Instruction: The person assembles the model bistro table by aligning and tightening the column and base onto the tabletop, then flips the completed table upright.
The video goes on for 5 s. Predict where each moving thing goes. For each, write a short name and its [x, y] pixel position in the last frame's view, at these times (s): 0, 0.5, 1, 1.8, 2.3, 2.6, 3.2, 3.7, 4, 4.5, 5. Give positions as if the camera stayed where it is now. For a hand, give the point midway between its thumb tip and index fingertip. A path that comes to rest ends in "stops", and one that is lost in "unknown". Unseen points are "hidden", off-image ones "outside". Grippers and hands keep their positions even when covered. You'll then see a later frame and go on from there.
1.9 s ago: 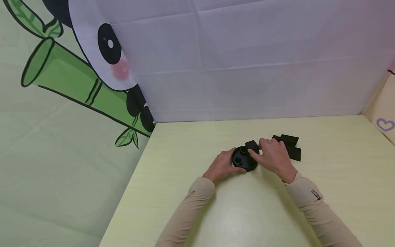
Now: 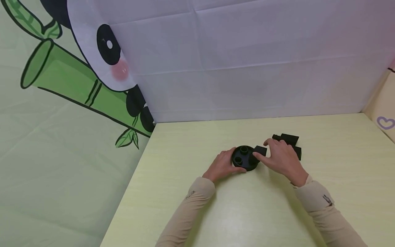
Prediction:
right hand: [254, 151] [254, 155] [251, 154] [249, 156] [249, 157] [245, 151] [245, 150] [247, 151] [248, 150] [248, 147] [254, 151]

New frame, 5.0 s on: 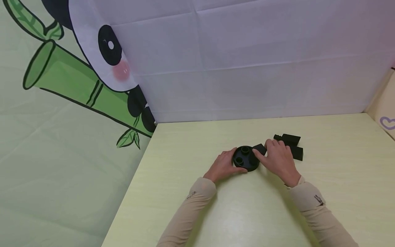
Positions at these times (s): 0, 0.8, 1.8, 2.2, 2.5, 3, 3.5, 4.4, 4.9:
black model table leg with threaded tip: [258, 152] [258, 154] [253, 159] stops
black model table leg with threaded tip: [296, 153] [296, 153] [296, 153] [290, 151] [288, 151] [271, 141] [251, 142] [246, 143] [247, 144]
right hand: [255, 151] [254, 153] [267, 148] [291, 150] [290, 154] [273, 140] [249, 137] [239, 138] [244, 142]

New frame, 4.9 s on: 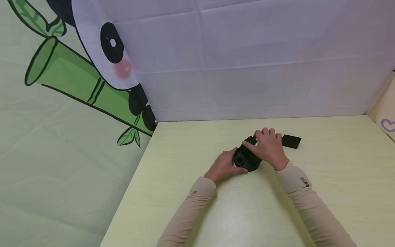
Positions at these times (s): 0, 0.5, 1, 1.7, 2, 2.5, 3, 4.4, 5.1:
right hand: [245, 142] [243, 142] [241, 143] [239, 144] [236, 141] [238, 140] [241, 140] [246, 138] [245, 139]

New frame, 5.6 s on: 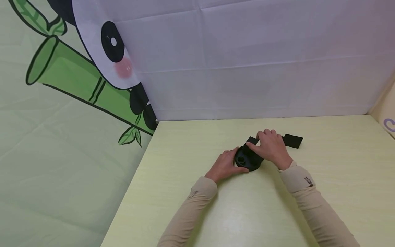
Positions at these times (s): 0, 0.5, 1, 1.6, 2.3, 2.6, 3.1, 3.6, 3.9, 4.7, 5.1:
black model table leg with threaded tip: [251, 144] [250, 143] [248, 146] [248, 145] [246, 145] stops
right hand: [248, 143] [246, 144] [242, 144] [242, 143] [244, 145] [243, 146] [239, 143] stops

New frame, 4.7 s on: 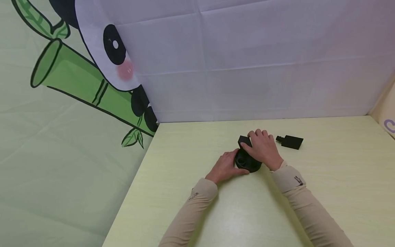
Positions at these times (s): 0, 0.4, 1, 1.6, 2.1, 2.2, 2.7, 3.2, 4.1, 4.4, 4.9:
black model table leg with threaded tip: [291, 142] [291, 142] [291, 142] [291, 142] [291, 142] [291, 142] [291, 142] [292, 146] [278, 145] [267, 158] [251, 164]
right hand: [241, 141] [242, 141] [245, 140] [240, 141] [242, 141] [242, 141] [273, 137] [289, 143] [270, 136] [250, 146] [239, 154]

